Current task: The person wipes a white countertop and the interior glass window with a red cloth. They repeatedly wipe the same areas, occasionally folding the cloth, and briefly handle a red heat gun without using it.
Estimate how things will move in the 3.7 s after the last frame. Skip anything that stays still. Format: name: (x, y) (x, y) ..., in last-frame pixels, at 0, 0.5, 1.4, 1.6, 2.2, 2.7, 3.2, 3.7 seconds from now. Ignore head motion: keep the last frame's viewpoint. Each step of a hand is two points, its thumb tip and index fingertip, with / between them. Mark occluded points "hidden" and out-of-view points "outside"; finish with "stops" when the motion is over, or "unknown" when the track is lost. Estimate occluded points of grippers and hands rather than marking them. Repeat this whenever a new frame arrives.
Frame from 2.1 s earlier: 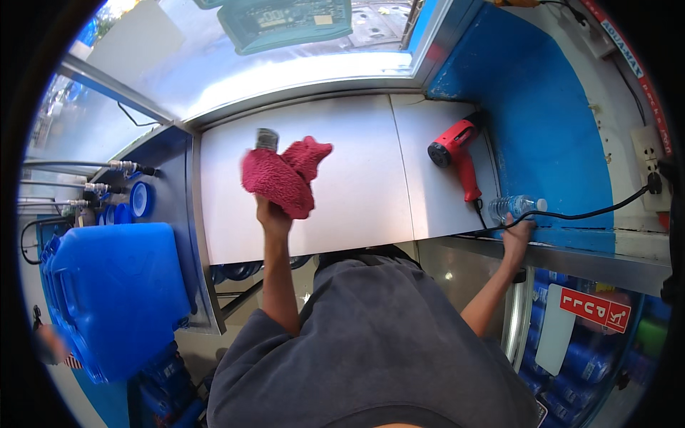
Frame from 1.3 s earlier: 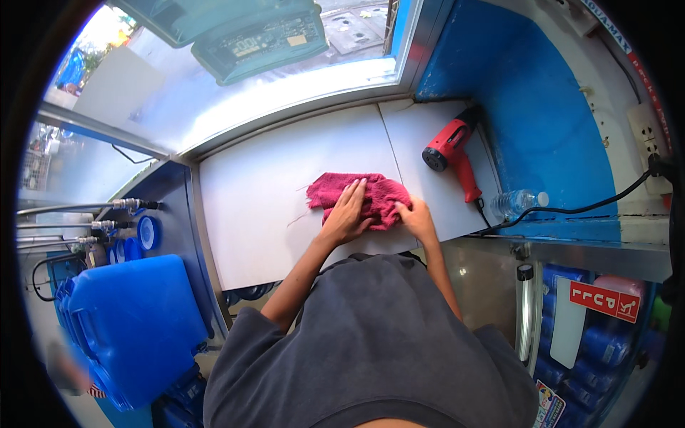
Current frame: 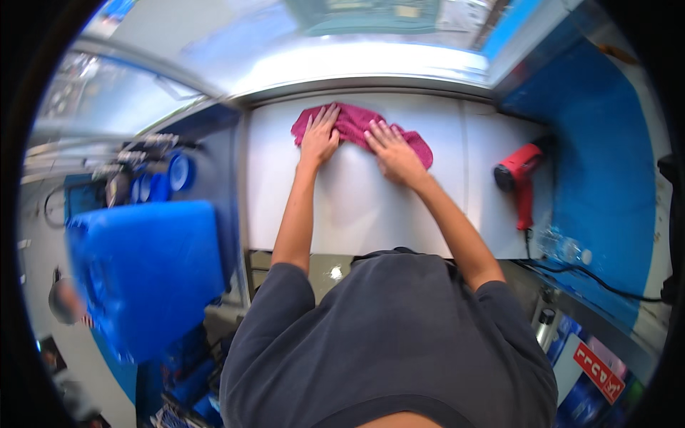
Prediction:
red cloth: (359, 128) (298, 166) (400, 160) (400, 160) (424, 146) (506, 130) (501, 153) (355, 189)
red heat gun: (521, 167) (521, 167) (519, 159) (517, 157) (516, 166) (523, 195) (527, 195) (516, 161)
left hand: (335, 131)/(335, 108) (284, 198)/(266, 184) (410, 169)/(393, 136) (417, 178)/(387, 144) (434, 168)/(424, 127) (516, 173)/(529, 143) (507, 189)/(527, 171) (359, 203)/(347, 176)
right hand: (379, 157)/(369, 133) (342, 192)/(330, 169) (507, 186)/(537, 170) (508, 184)/(535, 170) (508, 189)/(531, 177) (507, 212)/(526, 192) (510, 212)/(530, 195) (507, 182)/(522, 173)

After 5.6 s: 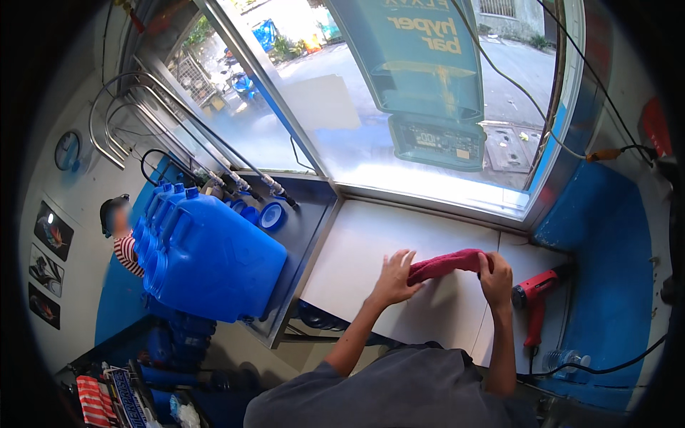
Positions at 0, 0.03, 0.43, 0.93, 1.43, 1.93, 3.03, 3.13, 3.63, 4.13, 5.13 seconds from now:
red cloth: (446, 263) (450, 263) (466, 293) (525, 270) (506, 212) (454, 151) (379, 193) (386, 194) (316, 132) (356, 182) (483, 145)
left hand: (421, 280)/(418, 255) (427, 278)/(424, 248) (476, 271)/(484, 257) (511, 272)/(520, 260) (461, 223)/(472, 208) (370, 269)/(374, 270) (372, 271)/(377, 272) (374, 271)/(378, 271) (373, 270)/(378, 272) (371, 272)/(376, 273) (365, 265)/(370, 267)
right hand: (479, 261)/(483, 262) (476, 256)/(479, 259) (496, 249)/(499, 261) (497, 277)/(499, 269) (517, 199)/(530, 181) (434, 165)/(434, 154) (366, 191)/(366, 196) (373, 194)/(373, 199) (301, 128)/(299, 137) (341, 174)/(340, 187) (469, 143)/(464, 129)

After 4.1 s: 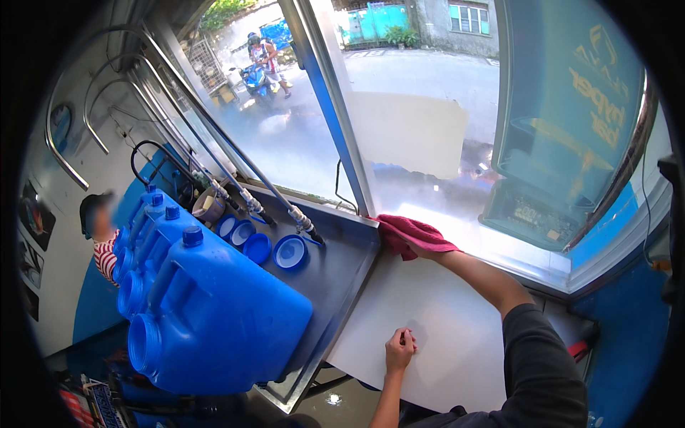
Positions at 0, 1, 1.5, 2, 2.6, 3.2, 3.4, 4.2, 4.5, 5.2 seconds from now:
red cloth: (412, 234) (567, 224) (458, 232) (557, 287) (487, 126) (423, 238) (472, 261) (525, 303) (474, 296) (403, 175)
left hand: (407, 331)/(412, 332) (402, 324)/(406, 325) (401, 328)/(405, 330) (404, 328)/(408, 330) (409, 332)/(412, 334) (408, 330)/(411, 331) (406, 327)/(410, 329) (507, 324)/(511, 318) (474, 297)/(469, 278) (433, 171)/(423, 169)
right hand: (395, 222)/(390, 235) (556, 220)/(553, 202) (449, 214)/(446, 211) (563, 285)/(563, 277) (493, 135)/(489, 115) (414, 235)/(410, 243) (477, 259)/(472, 254) (532, 327)/(538, 315) (504, 355)/(513, 344) (515, 335)/(521, 325)

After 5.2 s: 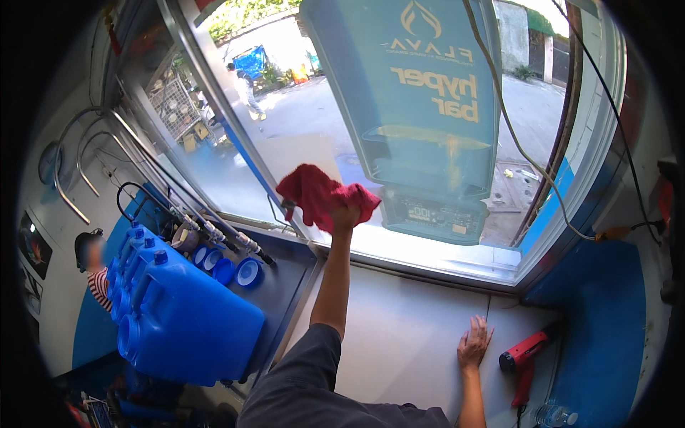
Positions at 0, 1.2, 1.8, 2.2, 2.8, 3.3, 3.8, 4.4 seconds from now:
red cloth: (324, 197) (458, 268) (511, 262) (482, 295) (381, 274) (280, 155) (368, 272) (439, 221)
left hand: (350, 190)/(344, 189) (478, 289)/(483, 271) (522, 283)/(530, 255) (498, 310)/(510, 288) (393, 274)/(395, 265) (298, 139)/(280, 126) (357, 267)/(356, 262) (470, 243)/(478, 218)
right hand: (467, 334)/(472, 324) (455, 336)/(464, 316) (459, 335)/(466, 316) (458, 337)/(464, 320) (461, 334)/(467, 315) (464, 334)/(470, 314) (460, 334)/(468, 315) (453, 333)/(462, 315)

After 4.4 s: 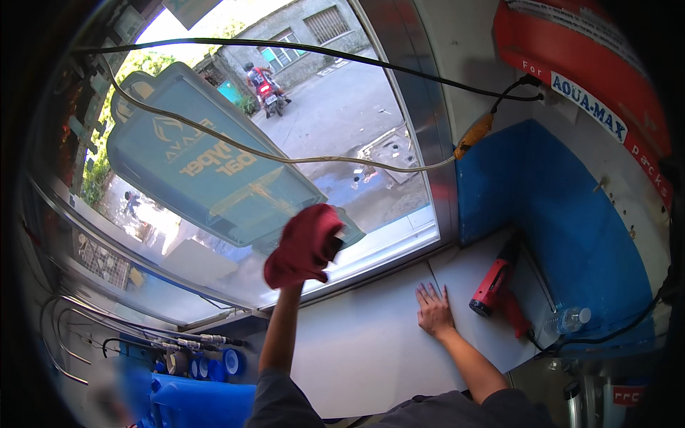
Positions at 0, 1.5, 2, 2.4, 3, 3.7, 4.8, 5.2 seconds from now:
red cloth: (305, 246) (413, 187) (425, 211) (435, 233) (436, 226) (325, 279) (338, 303) (400, 260)
left hand: (347, 243)/(337, 219) (430, 200)/(430, 179) (433, 221)/(423, 196) (455, 252)/(458, 235) (442, 244)/(448, 216) (354, 277)/(355, 271) (362, 305)/(357, 291) (424, 259)/(419, 251)
right hand: (420, 310)/(418, 290) (417, 307)/(414, 288) (416, 307)/(415, 288) (416, 307)/(414, 288) (418, 306)/(416, 287) (427, 301)/(423, 281) (434, 300)/(429, 281) (430, 303)/(425, 285)

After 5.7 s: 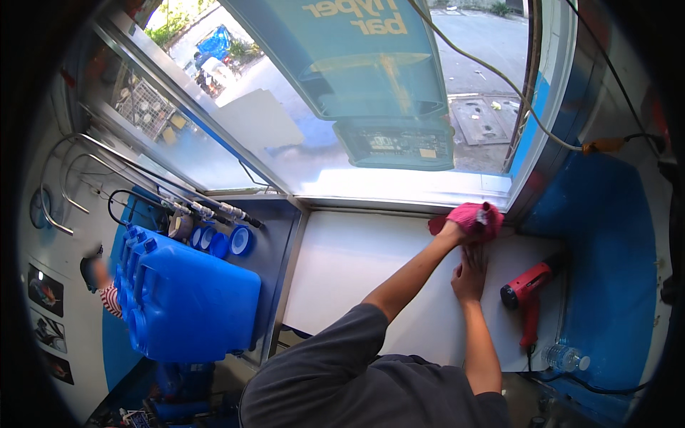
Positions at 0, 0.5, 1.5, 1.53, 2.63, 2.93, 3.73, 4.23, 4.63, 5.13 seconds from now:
red cloth: (472, 221) (335, 216) (405, 213) (397, 198) (468, 262) (504, 213) (298, 171) (315, 188) (326, 192) (237, 132)
left hand: (490, 230)/(486, 222) (338, 215)/(335, 208) (383, 193)/(388, 176) (379, 180)/(379, 162) (443, 283)/(457, 272) (361, 269)/(361, 250) (330, 258)/(319, 248) stops
right hand: (461, 267)/(465, 245) (459, 267)/(463, 247) (446, 271)/(449, 253) (445, 270)/(448, 252) (460, 260)/(471, 250) (480, 222)/(488, 206) (282, 186)/(281, 180) (299, 194)/(292, 190) (315, 202)/(314, 201) (235, 158)/(237, 148)

